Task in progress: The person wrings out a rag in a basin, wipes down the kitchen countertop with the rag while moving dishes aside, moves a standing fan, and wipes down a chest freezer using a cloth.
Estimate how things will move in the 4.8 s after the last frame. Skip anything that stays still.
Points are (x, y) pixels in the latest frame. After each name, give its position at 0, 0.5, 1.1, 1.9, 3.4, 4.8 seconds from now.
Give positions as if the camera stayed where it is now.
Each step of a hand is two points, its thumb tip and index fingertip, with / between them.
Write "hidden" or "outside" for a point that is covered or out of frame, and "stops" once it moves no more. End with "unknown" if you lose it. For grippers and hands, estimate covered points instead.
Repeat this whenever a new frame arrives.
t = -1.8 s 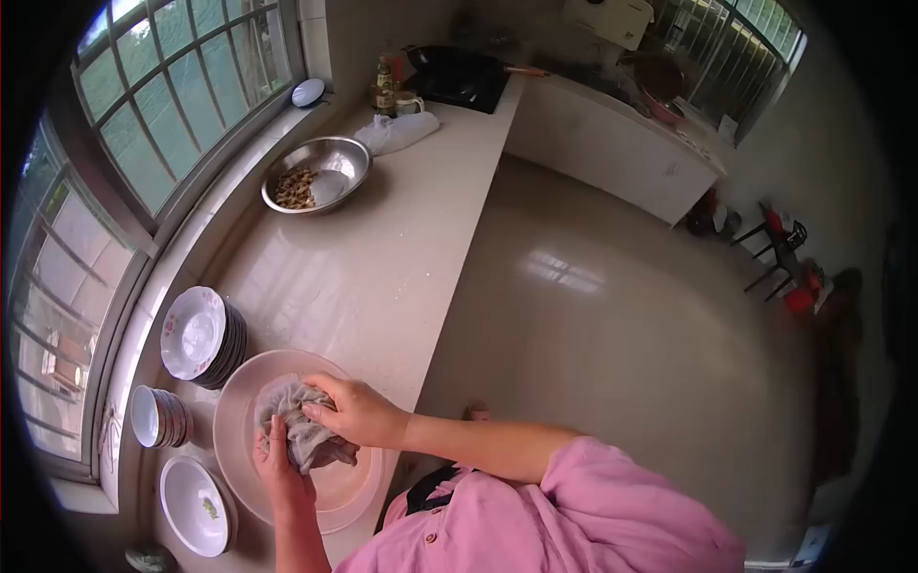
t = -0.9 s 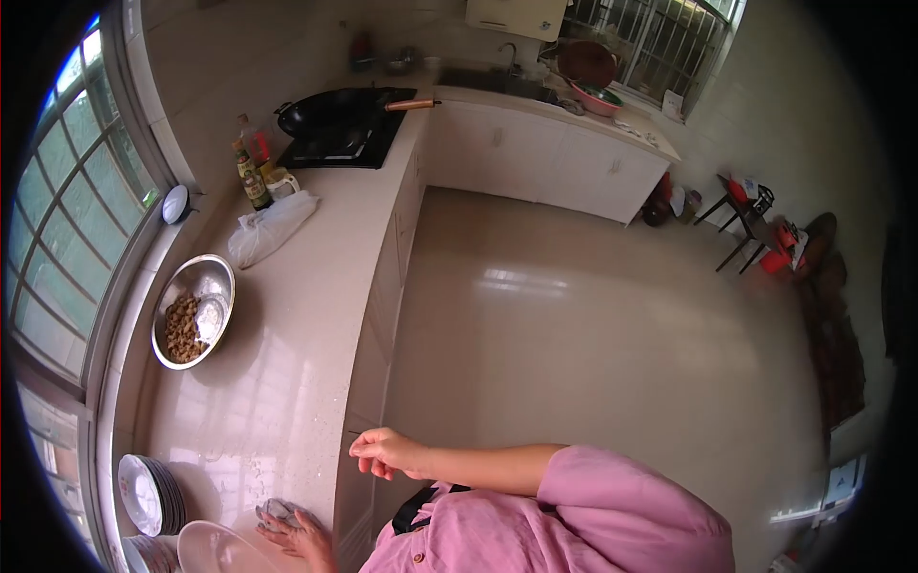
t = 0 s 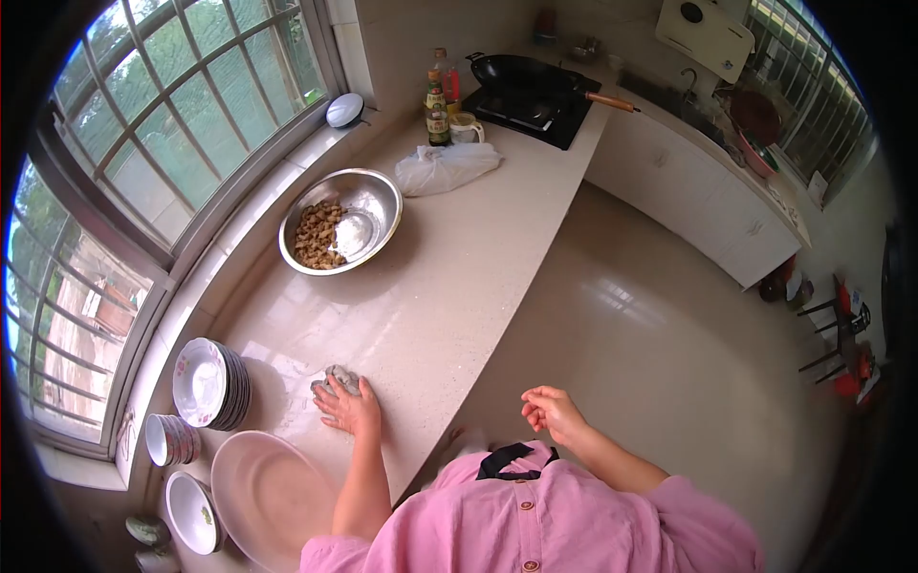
small light gray rag: (339, 382) (386, 348) (338, 398) (310, 315) (331, 471) (691, 246)
translucent pink plastic basin: (275, 501) (275, 501) (275, 501) (275, 501) (281, 506) (639, 237)
left hand: (365, 381)/(330, 375) (408, 361)/(388, 340) (361, 400)/(328, 397) (322, 323)/(308, 312) (255, 540)/(251, 542) (583, 234)/(580, 235)
right hand: (530, 395)/(525, 400) (516, 382)/(512, 387) (533, 352)/(530, 357) (539, 366)/(537, 371) (316, 480)/(319, 462) (688, 245)/(679, 237)

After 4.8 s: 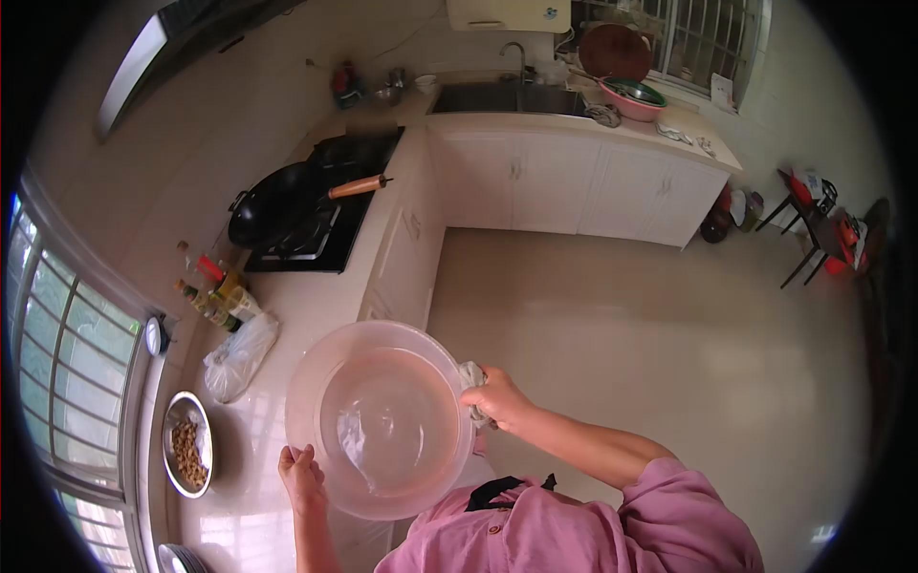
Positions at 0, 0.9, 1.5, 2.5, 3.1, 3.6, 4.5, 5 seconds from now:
small light gray rag: (473, 391) (563, 181) (573, 140) (531, 128) (528, 155) (504, 138) (518, 127) (526, 121)
translucent pink plastic basin: (380, 420) (526, 154) (544, 106) (548, 104) (549, 96) (549, 96) (551, 91) (557, 85)
left hand: (310, 446)/(297, 459) (465, 160)/(459, 162) (502, 105)/(501, 105) (522, 100)/(519, 96) (523, 94)/(521, 90) (522, 94)/(520, 92) (527, 90)/(524, 87) (532, 80)/(530, 78)
right hand: (460, 399)/(453, 381) (578, 144)/(575, 142) (581, 105)/(581, 109) (559, 101)/(552, 94) (557, 130)/(554, 137) (530, 106)/(524, 106) (569, 106)/(564, 109) (547, 86)/(536, 87)

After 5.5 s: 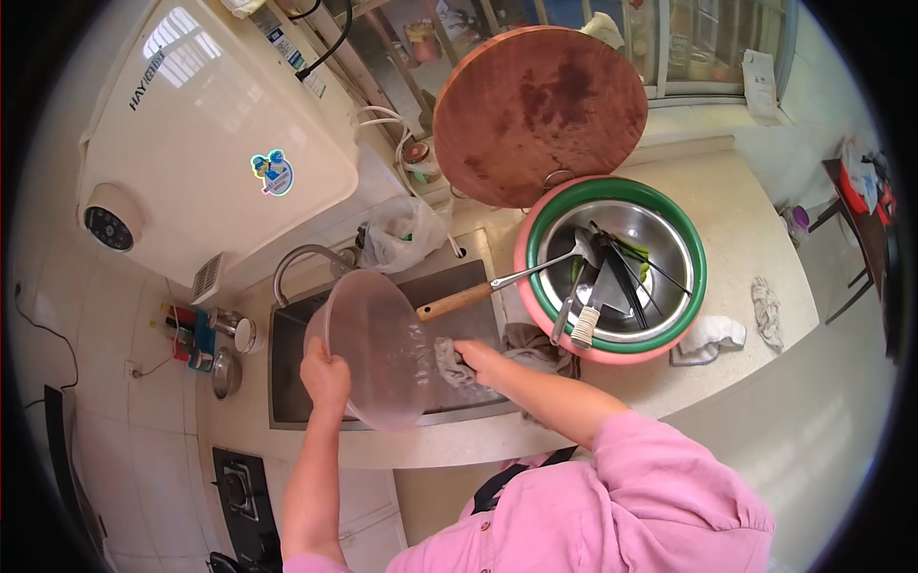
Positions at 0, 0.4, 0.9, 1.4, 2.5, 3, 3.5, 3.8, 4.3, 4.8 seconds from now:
small light gray rag: (453, 364) (470, 374) (481, 365) (442, 358) (452, 370) (452, 370) (452, 370) (452, 370) hidden hidden
translucent pink plastic basin: (369, 351) (351, 361) (365, 368) (411, 356) (433, 352) stops
large gray-brown cloth: (536, 352) (536, 352) (536, 352) (536, 352) (532, 387) (584, 381) (587, 409) (535, 412) outside outside
left hand: (329, 358)/(325, 357) (337, 380)/(335, 383) (343, 386)/(340, 392) (365, 387)/(359, 389) (394, 381)/(394, 381) (414, 427)/(392, 421) (462, 517)/(452, 507) outside outside outside
right hand: (444, 345)/(436, 353) (461, 367)/(464, 369) (468, 370)/(477, 366) (431, 366)/(433, 361) (521, 421)/(514, 388) (592, 415)/(587, 375) (619, 444)/(593, 420) (542, 463)/(523, 435) outside outside

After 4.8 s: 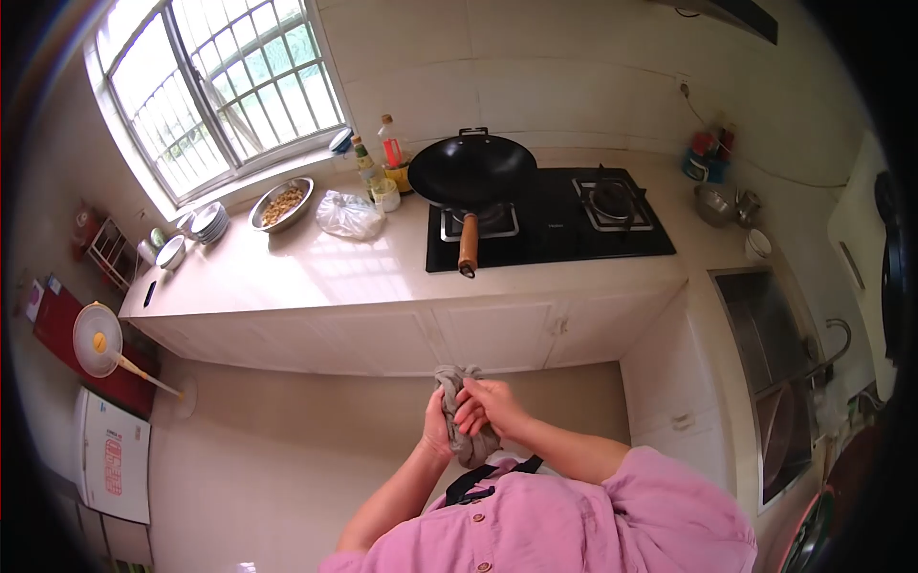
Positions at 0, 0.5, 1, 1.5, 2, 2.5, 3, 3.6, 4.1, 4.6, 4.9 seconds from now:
large gray-brown cloth: (466, 415) (565, 268) (417, 279) (388, 261) (288, 273) (266, 267) (218, 292) (240, 261) (237, 269) (248, 231) (226, 245)
left hand: (430, 390)/(450, 403) (465, 295)/(486, 301) (344, 360)/(357, 359) (247, 402)/(254, 402) (232, 351)/(238, 351) (223, 368)/(229, 368) (187, 360)/(191, 360) (173, 343)/(177, 344) (174, 288)/(179, 290) (187, 247)/(197, 255) (191, 227)/(203, 237)
right hand: (468, 381)/(458, 398) (554, 274)/(567, 257) (407, 305)/(406, 278) (373, 271)/(383, 248) (279, 287)/(279, 269) (254, 280)/(258, 262) (217, 305)/(213, 291) (233, 267)/(239, 253) (229, 278)/(233, 260) (242, 231)/(251, 221) (218, 252)/(222, 240)

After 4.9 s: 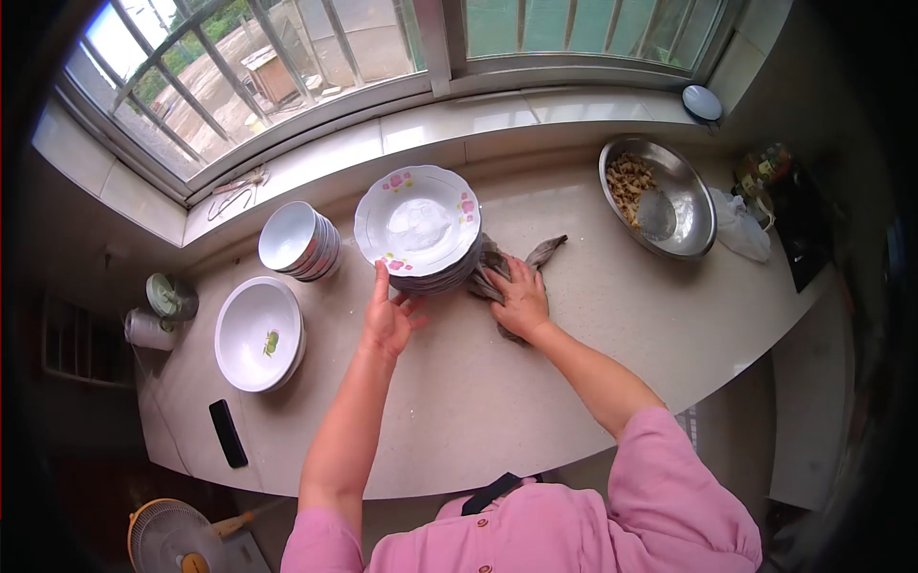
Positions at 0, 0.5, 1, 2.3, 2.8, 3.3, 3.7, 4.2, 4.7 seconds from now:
large gray-brown cloth: (502, 279) (560, 326) (476, 315) (350, 328) (387, 370) (427, 398) (463, 405) stops
stack of floral plates: (419, 229) (418, 229) (436, 238) stops
large white bowls with green motif: (260, 335) (260, 335) (260, 335) (263, 334) (297, 368) (369, 273) (401, 183) (409, 197) (405, 198)
left hand: (380, 264)/(392, 273) (405, 248)/(418, 251) (366, 284)/(388, 293) (271, 377)/(272, 367) (295, 422)/(294, 405) (347, 350)/(345, 324) (387, 242)/(387, 234) (392, 250)/(392, 245) (388, 248)/(389, 247)
right hand: (496, 304)/(488, 271) (570, 358)/(560, 324) (467, 342)/(466, 303) (358, 357)/(342, 325) (395, 410)/(370, 379) (451, 434)/(425, 411) (477, 443)/(457, 418) stops

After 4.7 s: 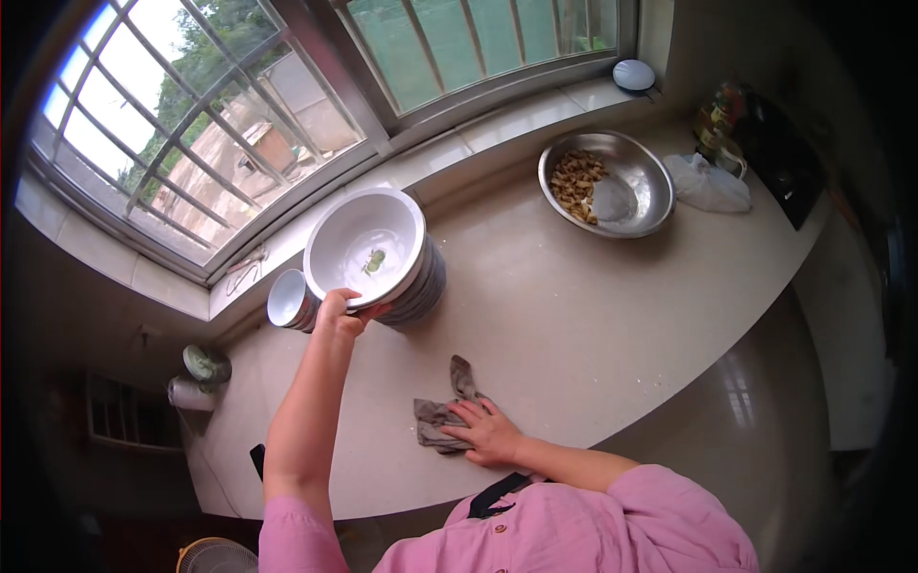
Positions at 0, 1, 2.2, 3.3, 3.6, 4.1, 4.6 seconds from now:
large gray-brown cloth: (450, 415) (540, 368) (443, 348) (291, 349) (282, 349) (297, 433) (361, 424)
left hand: (357, 293)/(363, 292) (335, 303)/(351, 314) (333, 456)/(334, 449) (281, 489)/(265, 480) (284, 488)/(255, 481) (285, 483)/(254, 475) (278, 480)/(251, 471)
right hand: (469, 450)/(444, 427) (561, 346)/(566, 315) (435, 379)/(440, 342) (287, 363)/(293, 332) (287, 365)/(277, 339) (312, 454)/(293, 437) (373, 436)/(363, 412)

